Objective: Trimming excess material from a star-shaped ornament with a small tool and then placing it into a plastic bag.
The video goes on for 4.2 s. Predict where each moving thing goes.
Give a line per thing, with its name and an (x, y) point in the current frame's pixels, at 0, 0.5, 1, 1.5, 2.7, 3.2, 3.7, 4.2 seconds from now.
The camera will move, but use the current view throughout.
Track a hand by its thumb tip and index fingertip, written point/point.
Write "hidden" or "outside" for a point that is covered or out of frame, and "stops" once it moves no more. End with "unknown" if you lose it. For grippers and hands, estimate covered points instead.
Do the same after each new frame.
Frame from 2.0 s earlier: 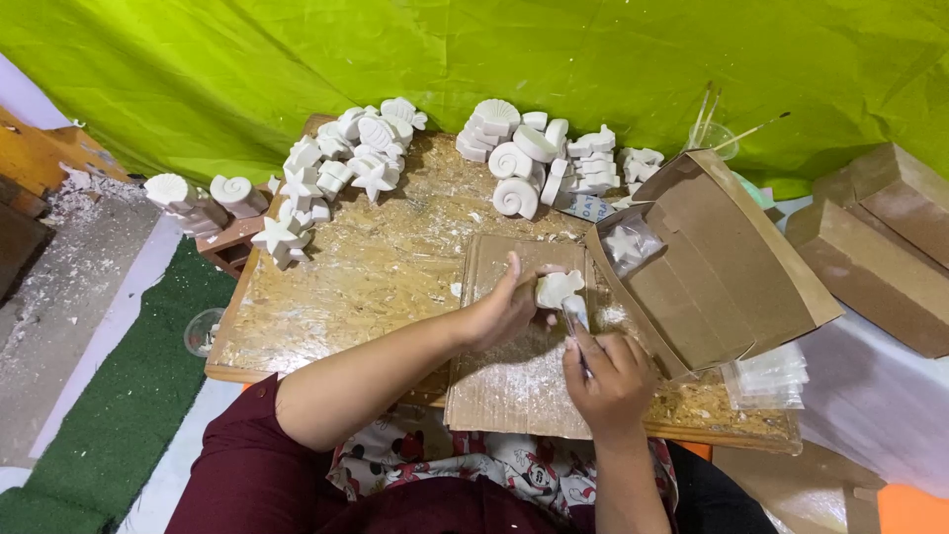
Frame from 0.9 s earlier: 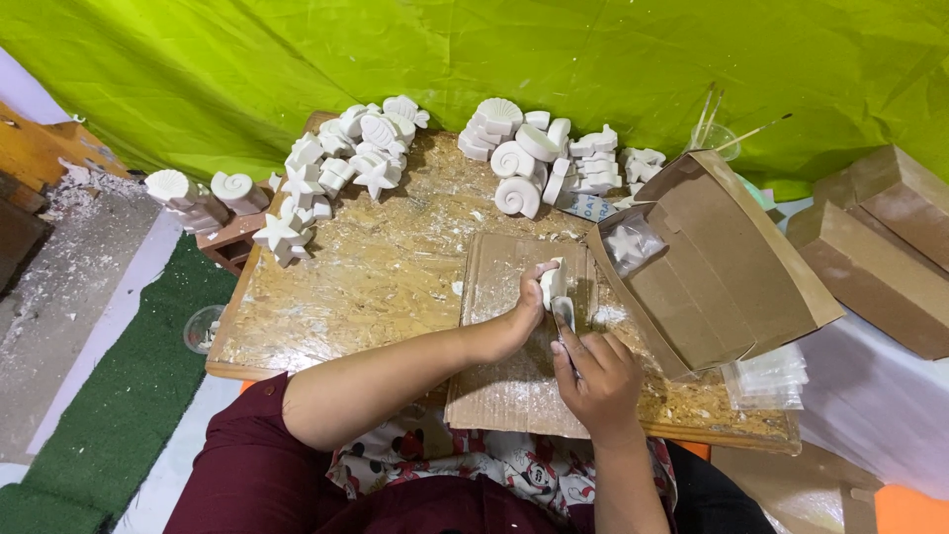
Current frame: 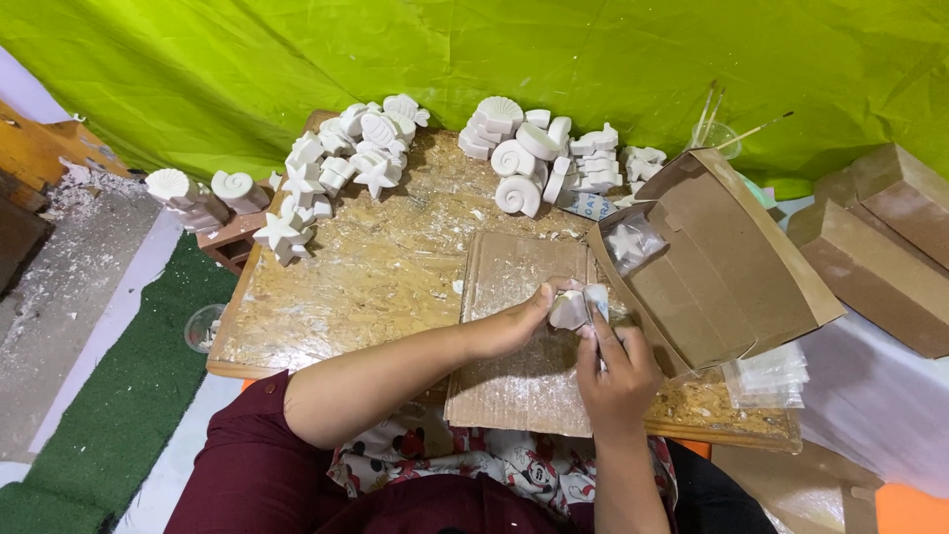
small trimming knife: (598, 314) (577, 327) (611, 320) (605, 316) (596, 320) (600, 320) (565, 330) (587, 323)
left hand: (541, 284)/(574, 291) (542, 272)/(574, 282) (544, 268)/(577, 285) (549, 273)/(578, 290) (539, 280)/(561, 289) (542, 280)/(563, 285) (534, 281)/(557, 282) (528, 274)/(552, 275)
right hand: (594, 334)/(592, 315) (574, 338)/(568, 317) (606, 338)/(603, 323) (602, 333)/(600, 318) (594, 336)/(591, 325) (600, 335)/(597, 323) (564, 346)/(556, 328) (583, 338)/(581, 327)

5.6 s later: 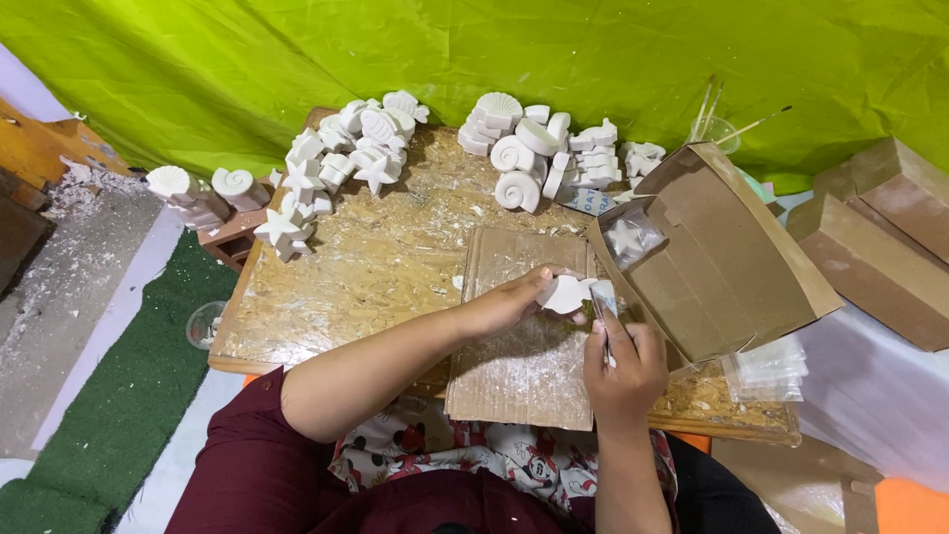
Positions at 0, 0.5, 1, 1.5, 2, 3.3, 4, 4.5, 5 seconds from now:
white fish-shaped plaster ornament: (565, 294) (565, 302) (565, 304) (569, 303) (569, 300) (541, 285) (536, 291) (538, 286) (539, 283)
small trimming knife: (605, 311) (598, 312) (594, 313) (614, 311) (585, 318) (598, 315) stops
left hand: (528, 271)/(552, 273) (549, 275)/(575, 292) (547, 276)/(575, 291) (546, 277)/(570, 290) (545, 276)/(571, 282) (557, 278)/(564, 270) (555, 270)/(559, 278) (552, 276)/(560, 266) (536, 240)/(569, 264)
right hand: (605, 326)/(602, 312) (598, 329)/(596, 317) (592, 333)/(592, 320) (610, 323)/(609, 308) (583, 333)/(579, 317) (596, 332)/(596, 318) stops

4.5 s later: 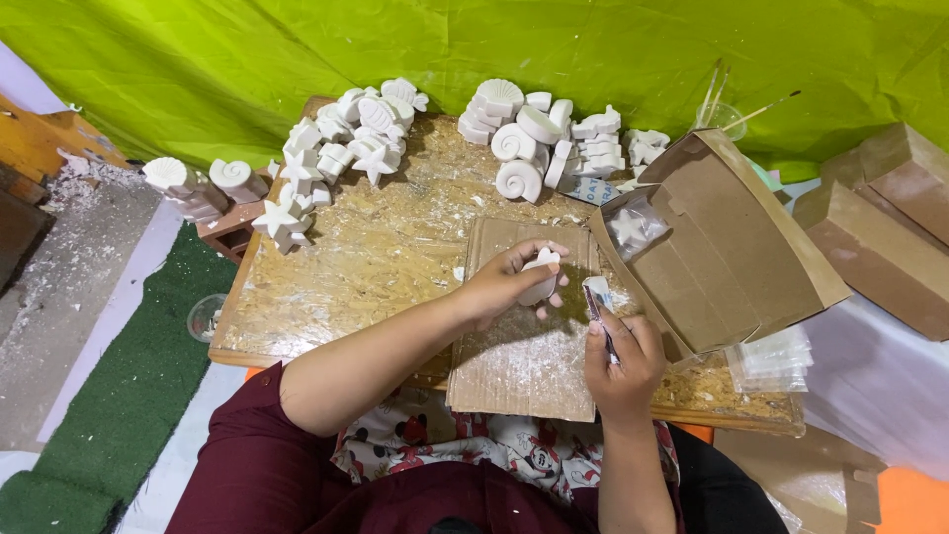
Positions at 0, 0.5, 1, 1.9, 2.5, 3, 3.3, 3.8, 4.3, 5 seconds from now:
white fish-shaped plaster ornament: (540, 277) (541, 275) (538, 265) (545, 293) (548, 305) (549, 306) (547, 306) (546, 308) (547, 291) (544, 287)
small trimming knife: (598, 309) (597, 309) (596, 310) (581, 305) (586, 310) (586, 309) (575, 312) (584, 310) (558, 325) (556, 325)
left hand: (554, 267)/(563, 257) (537, 231)/(571, 255) (554, 294)/(548, 241) (543, 258)/(565, 266) (547, 268)/(570, 276) (551, 278)/(571, 278) (551, 277)/(576, 282) (550, 279)/(570, 281) (545, 262)/(565, 263) (543, 254)/(564, 255)
right hand: (599, 323)/(598, 309) (598, 324)/(596, 310) (596, 325)/(594, 313) (583, 325)/(576, 307) (587, 328)/(580, 314) (588, 327)/(580, 312) (579, 331)/(572, 318) (587, 328)/(580, 317) (561, 339)/(554, 323) (561, 337)/(549, 323)

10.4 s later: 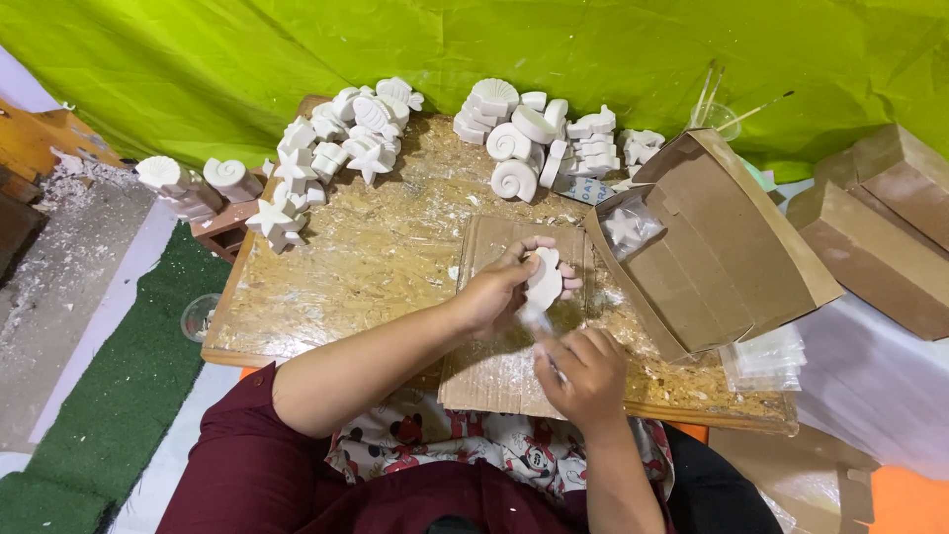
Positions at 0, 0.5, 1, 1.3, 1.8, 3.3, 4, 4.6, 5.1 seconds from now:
white fish-shaped plaster ornament: (543, 279) (540, 263) (536, 256) (532, 254) (538, 265) (534, 257) (541, 261) (543, 275) (538, 274)
small trimming knife: (541, 334) (583, 325) (583, 324) (581, 323) (581, 324) (578, 324) (579, 323) (588, 315) (598, 315)
left hand: (528, 260)/(544, 248) (550, 284)/(546, 226) (539, 278)/(538, 228) (544, 266)/(539, 219) (543, 298)/(538, 219) (534, 288)/(524, 214) (544, 294)/(539, 220) (544, 307)/(550, 235) (551, 294)/(557, 251)
right hand: (541, 348)/(537, 341) (576, 346)/(577, 338) (576, 341)/(578, 332) (576, 342)/(577, 333) (576, 338)/(577, 330) (573, 342)/(574, 333) (574, 342)/(574, 334) (583, 330)/(584, 321) (595, 332)/(592, 325)

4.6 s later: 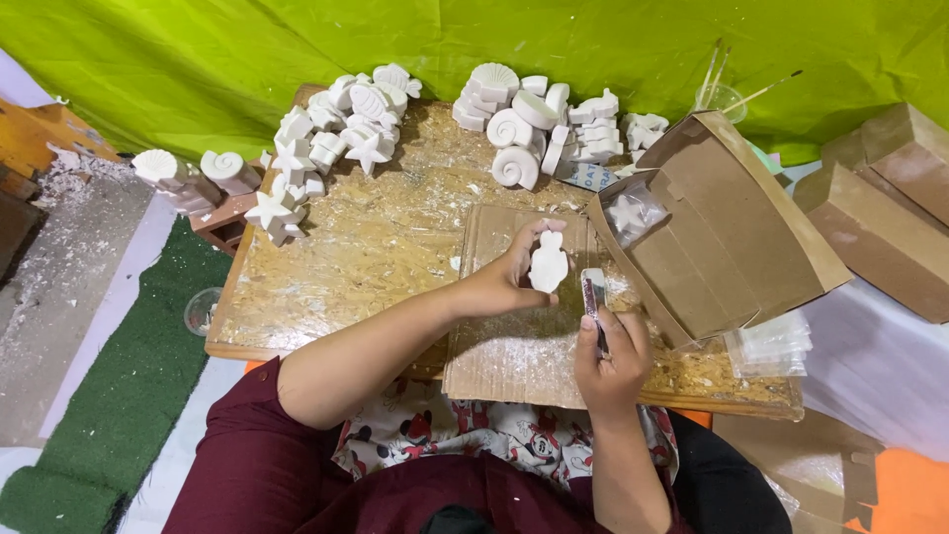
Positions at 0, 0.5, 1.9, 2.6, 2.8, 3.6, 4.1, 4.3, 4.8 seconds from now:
white fish-shaped plaster ornament: (549, 263) (543, 261) (552, 290) stops
small trimming knife: (595, 303) (604, 302) (577, 307) (575, 315) (586, 307) (595, 306) (589, 306) stops
left hand: (549, 296)/(555, 222) (557, 282)/(562, 239) (515, 240)/(580, 261) (539, 245)/(581, 266) (539, 250)/(576, 272) (541, 248)/(579, 273) (552, 251)/(584, 265) (544, 250)/(574, 260) (548, 259)/(576, 264)
right hand: (589, 318)/(590, 309) (601, 320)/(598, 312) (577, 320)/(575, 305) (574, 327)/(569, 318) (589, 321)/(586, 315) (596, 317)/(591, 314) (590, 319)/(587, 313) (586, 319)/(583, 311) (586, 318)/(586, 301)

